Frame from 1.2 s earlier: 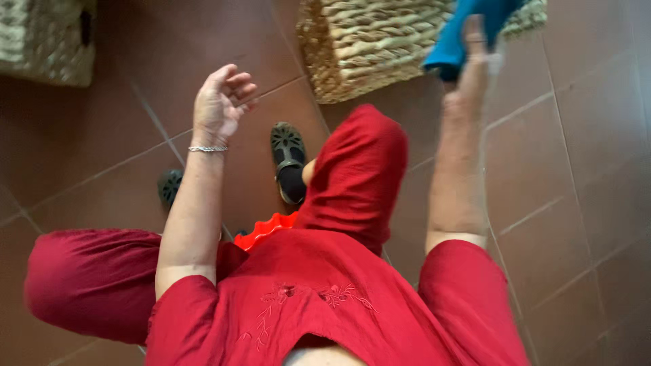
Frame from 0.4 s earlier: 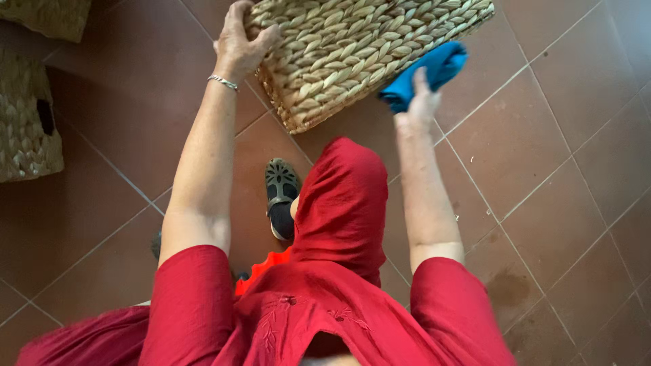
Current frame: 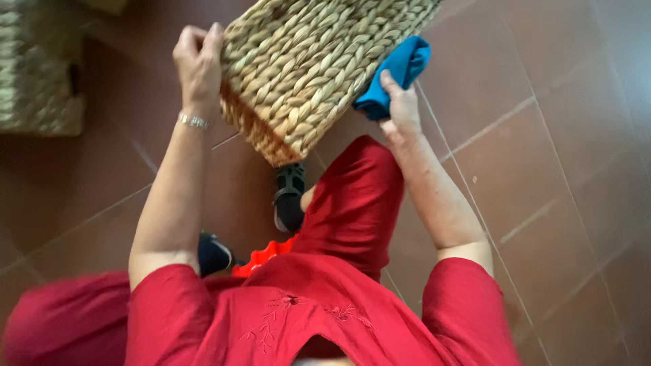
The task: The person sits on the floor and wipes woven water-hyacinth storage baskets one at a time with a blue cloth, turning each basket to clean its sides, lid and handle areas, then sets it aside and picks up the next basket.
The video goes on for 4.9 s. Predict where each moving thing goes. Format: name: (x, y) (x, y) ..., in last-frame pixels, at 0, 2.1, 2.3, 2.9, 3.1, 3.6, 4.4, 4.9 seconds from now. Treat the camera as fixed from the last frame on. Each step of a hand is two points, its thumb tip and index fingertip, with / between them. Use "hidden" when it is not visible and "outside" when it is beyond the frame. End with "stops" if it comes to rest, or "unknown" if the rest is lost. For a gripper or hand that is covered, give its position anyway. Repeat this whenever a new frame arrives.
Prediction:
blue cloth: (395, 76) hidden (150, 69) outside (153, 55) (196, 53) (179, 218) (186, 56)
woven rectangular basket with handle slots: (315, 71) (232, 126) (210, 100) (213, 115) (214, 115) (208, 93) (202, 90) (197, 115)
left hand: (219, 29)/(217, 47) (155, 191)/(174, 209) (133, 180)/(153, 190) (137, 183)/(148, 198) (126, 183)/(139, 198) (124, 160)/(136, 173) (124, 162)/(135, 172) (113, 180)/(122, 190)

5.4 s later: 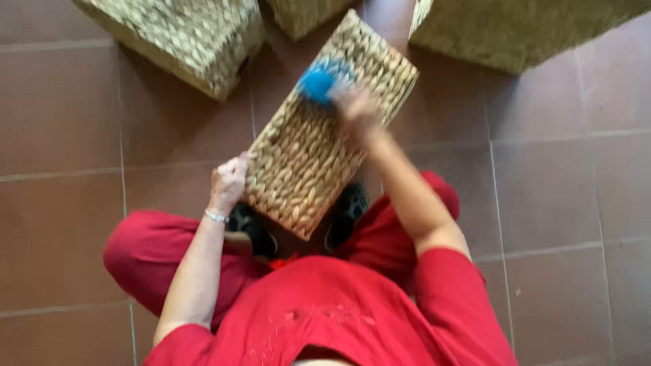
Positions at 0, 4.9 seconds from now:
blue cloth: (322, 83) (369, 55)
left hand: (245, 154)/(243, 169) (240, 133)/(246, 154)
right hand: (339, 105)/(341, 89) (370, 67)/(371, 56)

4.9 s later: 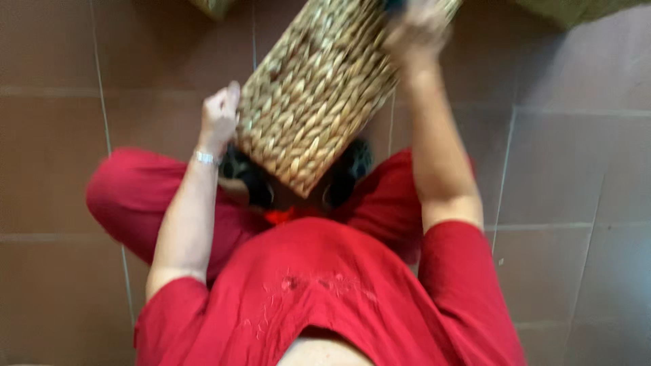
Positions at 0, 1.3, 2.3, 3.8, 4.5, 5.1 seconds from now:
blue cloth: (394, 5) outside (322, 121) (185, 135) (195, 131) (179, 131)
woven rectangular basket with handle slots: (325, 81) (329, 86) (289, 70) (284, 66) (290, 71) (292, 63)
left hand: (234, 85)/(240, 108) (286, 26)/(282, 54) (179, 50)/(213, 57) (167, 94)/(187, 97) (174, 100)/(188, 102) (158, 69)/(177, 89)
right hand: (393, 20)/(396, 7) outside (325, 163)/(337, 113) (240, 140)/(230, 125) (244, 161)/(229, 137) (208, 174)/(193, 138)

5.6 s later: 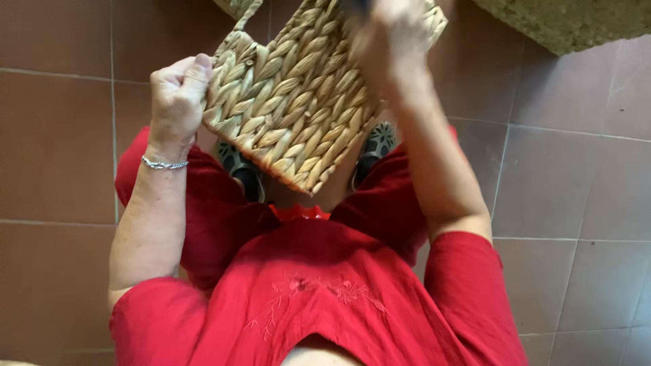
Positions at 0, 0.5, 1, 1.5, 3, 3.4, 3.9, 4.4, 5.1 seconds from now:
blue cloth: (355, 6) (366, 8) (252, 146) (308, 15) (256, 79) outside (267, 164) (436, 65) (441, 72)
woven rectangular basket with handle slots: (305, 86) (304, 87) (316, 58) (302, 78) (329, 79) (314, 95) (320, 85) (294, 110) (302, 132)
left hand: (205, 57)/(224, 72) (208, 61)/(220, 68) (203, 70)/(211, 68) (198, 61)/(214, 72) (158, 45)/(225, 66) (207, 66)/(231, 73) (207, 77)/(218, 75) (204, 104)/(211, 104) (289, 14)/(289, 39)
right hand: (361, 13)/outside (371, 34)/(397, 8) (285, 173)/(283, 155) (315, 77)/(321, 57) (293, 130)/(278, 111) (351, 6)/outside (290, 188)/(304, 168) (441, 44)/(449, 31) (449, 85)/(440, 72)

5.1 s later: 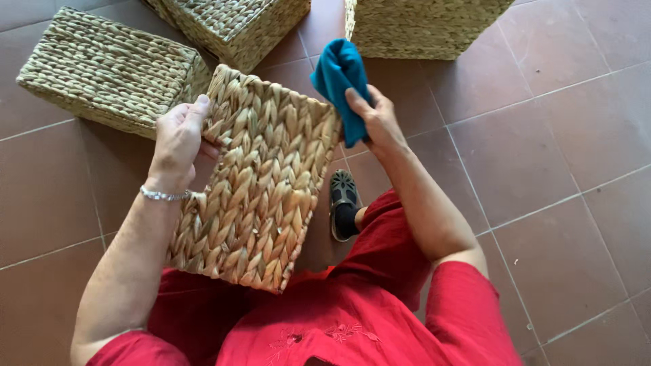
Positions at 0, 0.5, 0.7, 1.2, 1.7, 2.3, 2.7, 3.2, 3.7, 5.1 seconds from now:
blue cloth: (342, 86) (308, 156) (273, 162) (344, 103) (278, 145) (242, 235) (363, 84) (243, 190) (304, 98) (311, 156)
woven rectangular basket with handle slots: (254, 183) (297, 130) (295, 140) (296, 171) (299, 180) (303, 175) (301, 171) (303, 143) (290, 158) (294, 169)
left hand: (201, 98)/(212, 117) (209, 145)/(217, 156) (196, 178)/(209, 176) (214, 204)/(221, 206) (219, 200)/(222, 212) (221, 197)/(221, 216) (229, 197)/(230, 208) (228, 180)/(234, 188) (222, 178)/(227, 190) (222, 189)/(223, 203)
right hand: (351, 92)/(344, 88) (320, 168)/(317, 145) (289, 189)/(287, 160) (339, 108)/(343, 90) (312, 158)/(304, 140) (271, 244)/(261, 227) (353, 99)/(365, 75) (278, 187)/(262, 179) (313, 121)/(315, 106) (320, 181)/(323, 161)

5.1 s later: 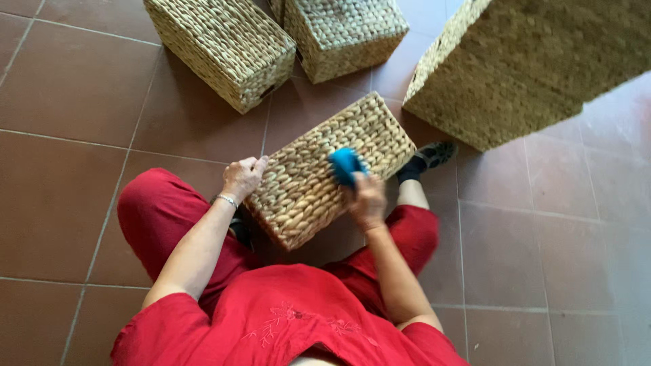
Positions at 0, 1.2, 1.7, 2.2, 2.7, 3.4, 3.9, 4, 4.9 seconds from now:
blue cloth: (348, 166) (374, 107) (284, 158) (384, 109) (270, 187) (316, 160) (384, 137) (403, 133) (387, 108)
woven rectangular basket with handle slots: (325, 171) (328, 163) (335, 160) (328, 162) (336, 157) (333, 161) (320, 170) stops
left hand: (265, 158)/(257, 170) (268, 149)/(262, 159) (266, 152)/(262, 162) (273, 153)/(271, 164) (270, 154)/(268, 168) (266, 152)/(259, 168) (258, 160)/(248, 178) (256, 160)/(248, 178) (265, 157)/(264, 169)
right hand: (345, 187)/(355, 173) (371, 125)/(383, 111) (307, 181)/(300, 163) (377, 127)/(388, 116) (289, 207)/(290, 190) (327, 187)/(324, 172) (380, 156)/(392, 146) (389, 147)/(405, 140) (378, 126)/(391, 116)

